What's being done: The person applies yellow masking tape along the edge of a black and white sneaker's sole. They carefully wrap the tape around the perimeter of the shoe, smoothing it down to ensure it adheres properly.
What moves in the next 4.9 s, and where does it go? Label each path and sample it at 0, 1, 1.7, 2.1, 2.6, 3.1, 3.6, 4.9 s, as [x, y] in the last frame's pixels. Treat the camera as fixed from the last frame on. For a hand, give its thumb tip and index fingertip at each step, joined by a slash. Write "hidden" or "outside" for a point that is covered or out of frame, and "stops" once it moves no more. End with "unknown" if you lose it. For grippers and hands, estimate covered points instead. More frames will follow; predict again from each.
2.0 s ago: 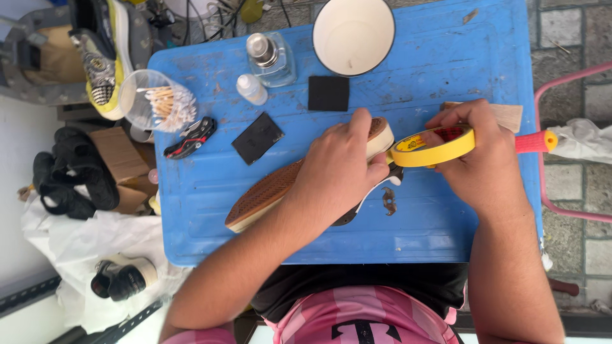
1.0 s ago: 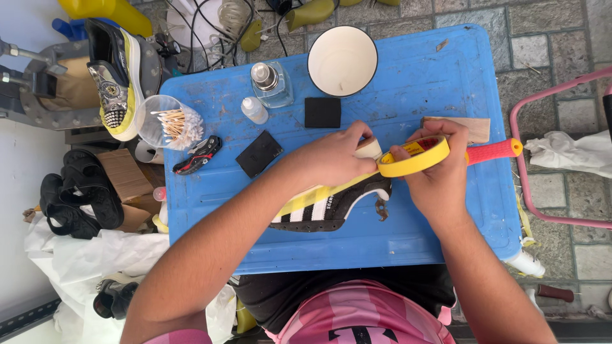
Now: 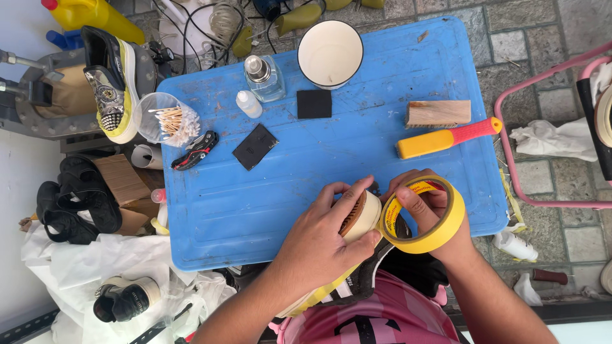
black and white sneaker with brown sole: [344, 250] [361, 258] [362, 257] [362, 257] [363, 262] [360, 266] [348, 274] [291, 223]
yellow masking tape roll: [423, 214] [414, 206] [422, 207] [412, 203] [407, 204] [400, 205] [387, 217] [236, 189]
left hand: [378, 238]/[368, 178] [376, 270]/[364, 204] [379, 271]/[365, 204] [376, 273]/[363, 209] [373, 282]/[365, 215] [371, 283]/[364, 219] [347, 266]/[344, 234] [226, 228]/[224, 181]
right hand: [403, 192]/[395, 192] [400, 189]/[393, 192] [411, 185]/[408, 190] [398, 185]/[391, 188] [392, 185]/[386, 192] [386, 187]/[380, 198] [378, 204]/[369, 191] [279, 200]/[260, 160]

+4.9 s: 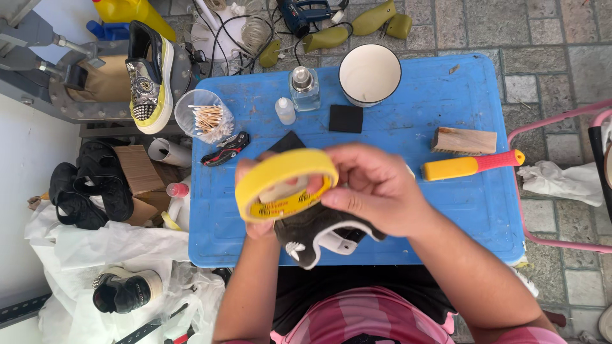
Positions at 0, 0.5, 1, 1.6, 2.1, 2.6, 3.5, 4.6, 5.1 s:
black and white sneaker with brown sole: [330, 225] [360, 195] [347, 191] [375, 167] [389, 146] [406, 139] [422, 121] [427, 119] [430, 117]
yellow masking tape roll: [287, 184] [270, 233] [282, 265] [335, 262] [352, 243] [406, 233] [474, 210] [491, 200] [496, 193]
left hand: [268, 222]/[268, 177] [285, 222]/[292, 194] [277, 230]/[288, 217] [331, 217]/[328, 189] [347, 200]/[354, 176] [375, 235]/[386, 194] [420, 202]/[423, 150] [427, 195]/[437, 141] [427, 193]/[433, 143]
right hand: [327, 199]/[314, 159] [299, 241]/[284, 228] [305, 258]/[300, 251] [343, 249]/[340, 226] [356, 223]/[361, 204] [399, 204]/[403, 193] [475, 175]/[473, 166] [497, 168]/[488, 160] [496, 162]/[489, 155]

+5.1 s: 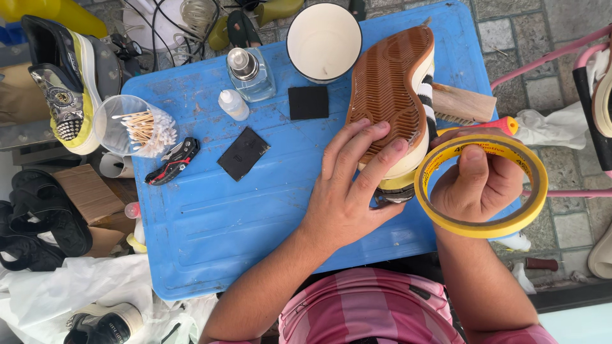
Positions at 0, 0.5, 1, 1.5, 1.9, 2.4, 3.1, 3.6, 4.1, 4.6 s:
black and white sneaker with brown sole: [394, 107] [391, 112] [391, 116] [393, 117] [382, 118] [370, 125] [361, 122] [360, 126] stops
yellow masking tape roll: [481, 185] [487, 188] [489, 189] [483, 179] [467, 178] [427, 180] [386, 185] [386, 195] [389, 190] [387, 186]
left hand: [403, 194]/[400, 145] [404, 203]/[388, 177] [401, 201]/[387, 182] [398, 200]/[386, 185] [392, 201]/[396, 193] [374, 212]/[362, 202] [367, 217]/[316, 196] [345, 210]/[319, 175] [343, 212]/[316, 177] [346, 219]/[316, 177]
right hand: [477, 149]/[468, 141] [487, 150]/[482, 139] [488, 149]/[484, 139] [479, 143]/[477, 137] [466, 142]/[464, 134] [432, 148]/[436, 135] [379, 156]/[396, 140] [376, 163]/[397, 154] [385, 159]/[407, 151] [385, 155]/[405, 149]

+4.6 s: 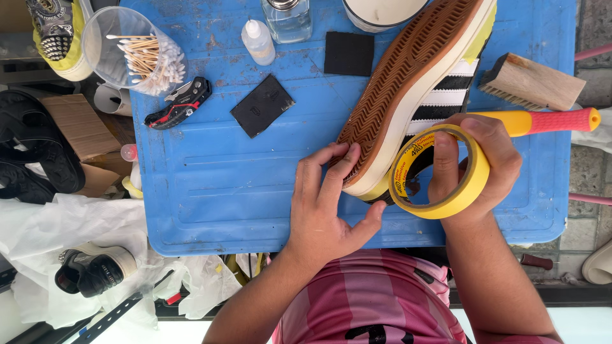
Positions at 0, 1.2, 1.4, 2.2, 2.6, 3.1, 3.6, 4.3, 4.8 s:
yellow masking tape roll: [438, 171] [438, 168] [445, 160] [447, 159] [443, 162] [454, 149] [444, 152] [447, 153] [437, 148]
left hand: [379, 201]/[354, 147] [385, 177]/[372, 127] [387, 178]/[373, 129] [392, 173]/[376, 130] [388, 166]/[370, 133] [389, 168]/[371, 136] [392, 169]/[373, 135] [394, 177]/[376, 128] [399, 173]/[384, 106]
right hand: [442, 133]/[476, 130] [427, 134]/[468, 126] [437, 128]/[478, 121] [443, 125]/[484, 123] [412, 143]/[445, 114] [445, 111]/[475, 102] [447, 109]/[477, 106] [430, 118]/[478, 114] [420, 114]/[460, 99]

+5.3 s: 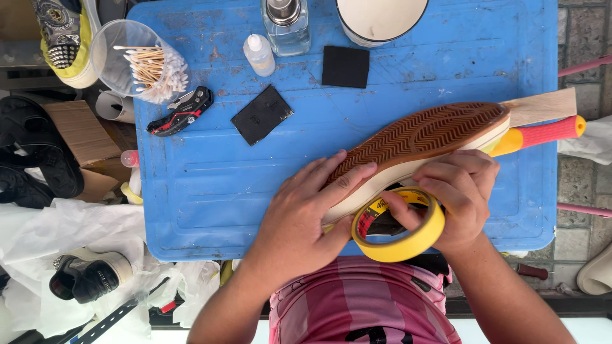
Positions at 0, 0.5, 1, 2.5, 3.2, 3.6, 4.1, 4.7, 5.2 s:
yellow masking tape roll: [398, 224] [420, 229] [440, 213] [451, 210] [469, 202] [462, 209] [470, 210] [464, 207] [458, 210]
left hand: [350, 220]/[369, 164] [365, 214]/[361, 170] [363, 213]/[357, 173] [382, 196]/[364, 175] [394, 202]/[367, 166] [390, 196]/[368, 167] [402, 203]/[367, 165] [395, 195]/[367, 168] [389, 192]/[366, 171]
right hand: [380, 189]/[426, 180] [399, 194]/[447, 193] [438, 175]/[470, 180] [449, 170]/[485, 180] [489, 172]/[512, 180] [491, 179]/[499, 193] [498, 187]/[509, 197] [494, 178]/[501, 198] [492, 180]/[489, 207]

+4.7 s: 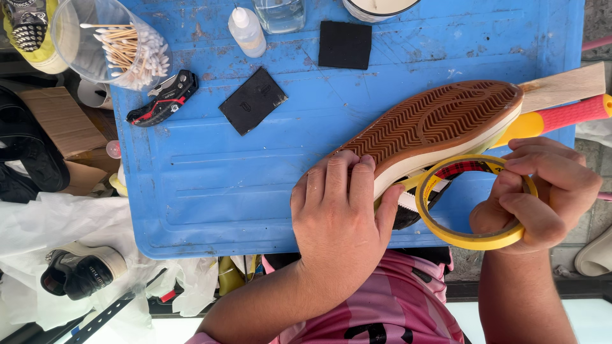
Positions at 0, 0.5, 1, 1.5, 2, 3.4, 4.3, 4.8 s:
yellow masking tape roll: [475, 203] [468, 206] [469, 207] [467, 223] [477, 233] [468, 217] [461, 206] [463, 203]
left hand: [399, 190]/[368, 161] [393, 186]/[367, 164] [394, 215]/[366, 158] [400, 220]/[368, 156] [404, 207]/[361, 157] [395, 189]/[369, 156] [399, 184]/[373, 171] [392, 192]/[374, 165]
right hand: [511, 170]/[518, 193] [507, 173]/[503, 203] [483, 198]/[499, 194] [469, 178]/[496, 172] [486, 196]/[512, 183] [484, 171]/[503, 168] [475, 180]/[483, 166] [473, 172]/[482, 161]

